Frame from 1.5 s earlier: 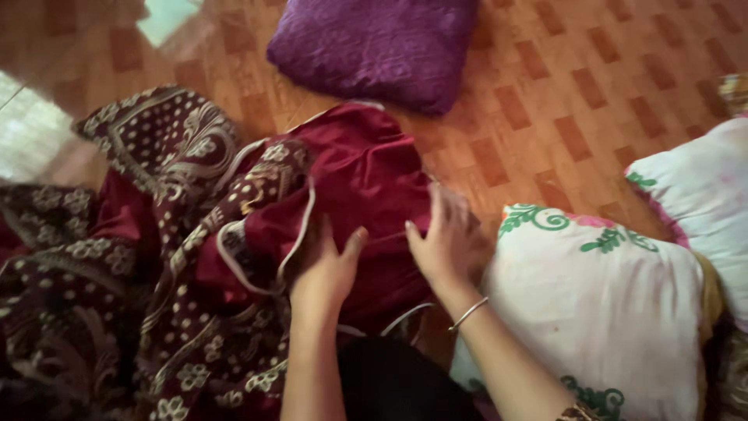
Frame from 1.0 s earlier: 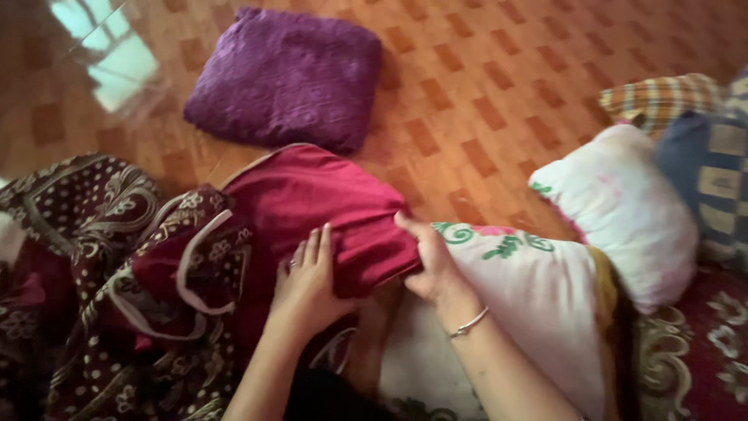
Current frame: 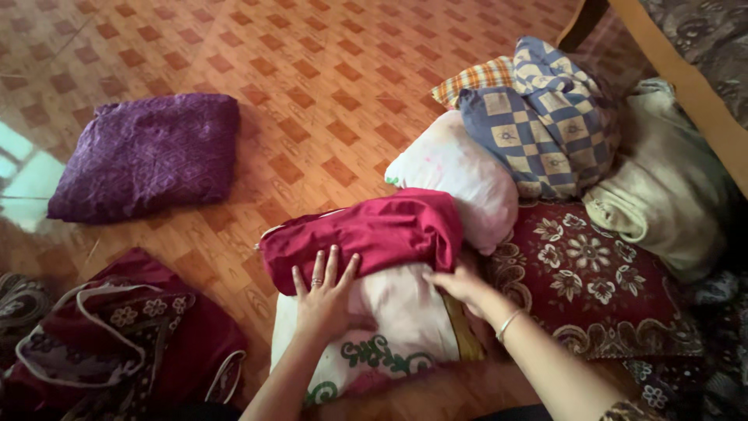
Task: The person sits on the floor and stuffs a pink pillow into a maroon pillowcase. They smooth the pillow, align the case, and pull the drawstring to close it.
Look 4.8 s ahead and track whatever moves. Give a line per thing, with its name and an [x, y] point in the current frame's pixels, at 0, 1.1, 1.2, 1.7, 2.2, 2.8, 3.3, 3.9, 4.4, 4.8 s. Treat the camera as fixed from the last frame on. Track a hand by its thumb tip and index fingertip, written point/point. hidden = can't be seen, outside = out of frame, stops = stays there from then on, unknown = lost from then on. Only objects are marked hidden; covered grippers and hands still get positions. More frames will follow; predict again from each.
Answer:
maroon patterned pillowcase: [365, 236] [464, 219] [471, 211] [486, 210] [434, 263] [404, 256] [385, 256] stops
left hand: [374, 329]/[355, 253] [401, 208]/[401, 194] [389, 207]/[391, 191] [392, 225]/[390, 217] [370, 162]/[370, 128] [324, 246]/[314, 245] [280, 273]/[277, 275] [277, 275]/[280, 282] [288, 282]/[291, 284] [299, 282]/[301, 284]
right hand: [424, 276]/[429, 261] [564, 211]/[542, 193] [589, 206]/[565, 188] [609, 201]/[563, 186] [548, 203]/[511, 192] [463, 270]/[455, 247] [473, 247]/[486, 222] [441, 279]/[446, 249] [371, 331]/[372, 280] [374, 360]/[371, 287]

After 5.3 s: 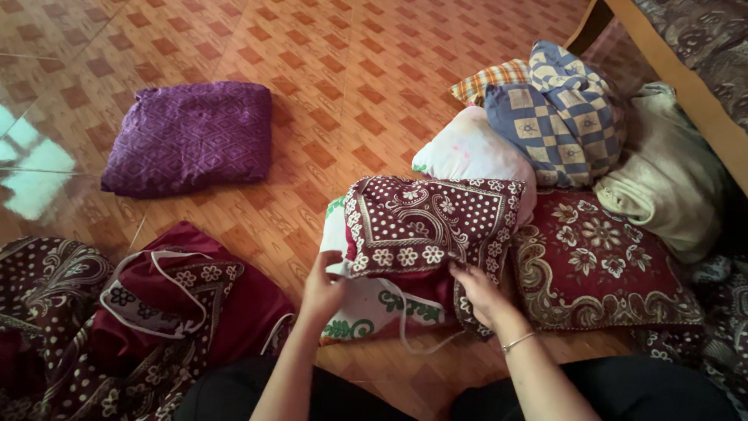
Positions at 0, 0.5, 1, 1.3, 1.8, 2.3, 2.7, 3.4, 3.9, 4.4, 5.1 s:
maroon patterned pillowcase: [429, 230] [419, 226] [418, 215] [422, 162] [411, 221] [423, 202] [428, 204] [415, 213] [422, 204] [439, 200] [445, 220]
pink pillow with white floral side: [392, 292] [392, 292] [392, 292] [392, 292] [392, 292] [392, 292] [392, 292] [392, 292] [392, 292] [392, 292] [385, 247]
left hand: [349, 274]/[339, 254] [322, 262]/[315, 245] [325, 230]/[323, 205] [327, 202]/[326, 176] [317, 263]/[318, 235] [315, 231]/[324, 200] [329, 225]/[323, 212] [315, 156]/[298, 134] [353, 262]/[342, 256] [333, 252]/[328, 248] [361, 246]/[365, 233]
right hand: [453, 267]/[450, 264] [488, 257]/[469, 243] [528, 235]/[527, 199] [528, 225]/[526, 193] [514, 246]/[495, 222] [545, 223]/[547, 195] [569, 204]/[564, 190] [548, 191]/[579, 160] [472, 262]/[485, 235] [451, 243]/[453, 246] [429, 222]/[428, 201]

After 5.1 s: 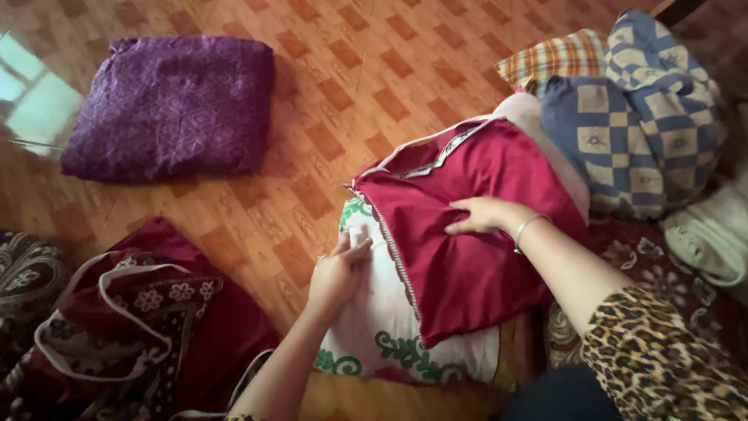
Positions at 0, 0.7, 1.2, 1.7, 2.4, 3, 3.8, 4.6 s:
maroon patterned pillowcase: [467, 228] [460, 220] [456, 211] [451, 193] [482, 193] [500, 207] [492, 247] [465, 272]
pink pillow with white floral side: [392, 298] [467, 390] [484, 391] outside hidden hidden hidden hidden
left hand: [365, 258]/[371, 242] [409, 323]/[394, 276] [402, 294]/[401, 249] [364, 231]/[359, 226] [319, 201]/[329, 216] [361, 183]/[375, 192] [405, 199]/[375, 186] [562, 263]/[560, 237]
right hand: [449, 232]/[451, 203] [463, 249]/[463, 226] [502, 264]/[518, 221] [542, 240]/[550, 222] [656, 260]/[640, 223] [693, 244]/[695, 231] [689, 271]/[676, 244] [557, 295]/[545, 271]

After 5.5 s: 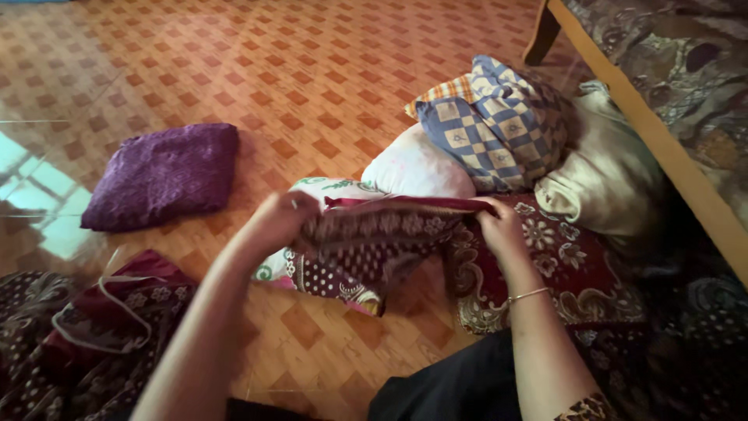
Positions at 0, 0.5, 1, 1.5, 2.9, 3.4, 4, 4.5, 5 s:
maroon patterned pillowcase: [380, 240] [393, 247] [406, 249] [350, 211] [336, 218] [303, 243] [292, 240] [261, 276] [147, 189]
left hand: [318, 207]/[318, 207] [351, 319]/[343, 324] [368, 263]/[373, 274] [249, 193]/[198, 177] [255, 259]/[256, 251] [184, 294]/[189, 286] [227, 286]/[223, 280] [179, 297]/[186, 287] [101, 291]/[71, 264]
right hand: [478, 208]/[471, 201] [470, 213]/[444, 216] [508, 187]/[484, 179] [373, 300]/[367, 254] [398, 261]/[414, 229] [378, 263]/[383, 234] [344, 242]/[336, 216] [284, 250]/[265, 261] [221, 135]/[214, 131]

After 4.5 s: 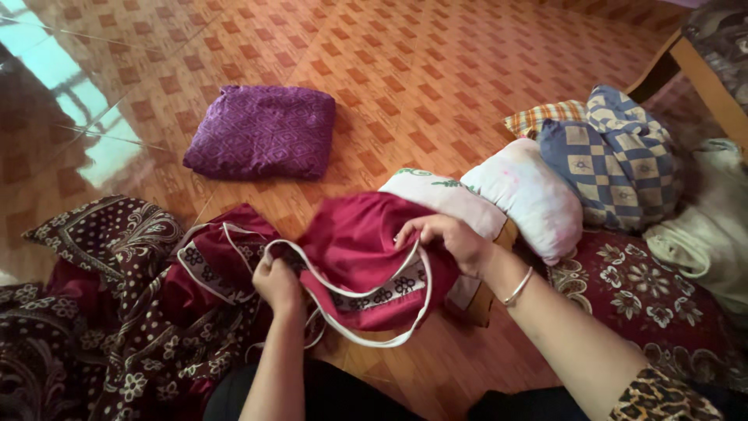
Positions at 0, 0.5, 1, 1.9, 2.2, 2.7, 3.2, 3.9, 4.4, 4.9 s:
maroon patterned pillowcase: [365, 257] [296, 147] [346, 207] [357, 211] stops
pink pillow with white floral side: [450, 222] [450, 222] [433, 242] [493, 240] [536, 280] [533, 286] [539, 258] [518, 251] [471, 288] [464, 285]
left hand: [278, 260]/[287, 252] [249, 241]/[233, 208] [365, 287]/[359, 276] [373, 261]/[368, 251] [418, 272]/[412, 259] [453, 296]/[429, 285] [427, 258]/[424, 260] [426, 227]/[430, 217] [450, 217]/[446, 237] [396, 267]/[371, 268]
right hand: [426, 240]/[403, 246] [402, 112]/[394, 106] [455, 249]/[460, 218] [541, 221]/[550, 203] [604, 241]/[602, 238] [567, 250]/[585, 258] [602, 252]/[596, 220] [573, 238]/[572, 220] [554, 245]/[554, 234] [528, 239]/[539, 243]

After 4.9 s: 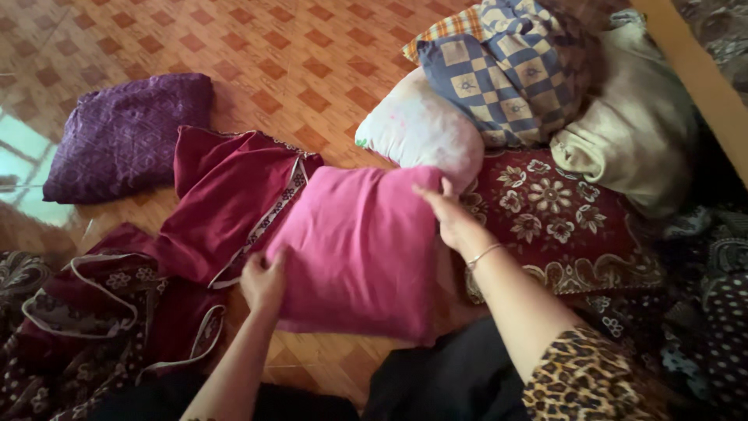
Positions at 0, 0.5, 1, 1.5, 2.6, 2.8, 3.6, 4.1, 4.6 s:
pink pillow with white floral side: [356, 251] [341, 245] [360, 249] [359, 251] [339, 228] [344, 239] [350, 244] [344, 242] [337, 246]
left hand: [287, 250]/[269, 256] [206, 173]/[211, 162] [310, 203]/[323, 192] [314, 200]/[340, 187] [360, 228]/[355, 209] [326, 221]/[325, 211] [299, 229]/[300, 241] [305, 237]/[281, 214] [289, 221]/[310, 206]
right hand: [418, 183]/[444, 180] [450, 184]/[443, 188] [435, 193]/[426, 201] [431, 195]/[425, 204] [403, 176]/[403, 169] [420, 191]/[425, 184] [407, 195]/[426, 189] [390, 227]/[394, 192] [401, 205]/[417, 193]

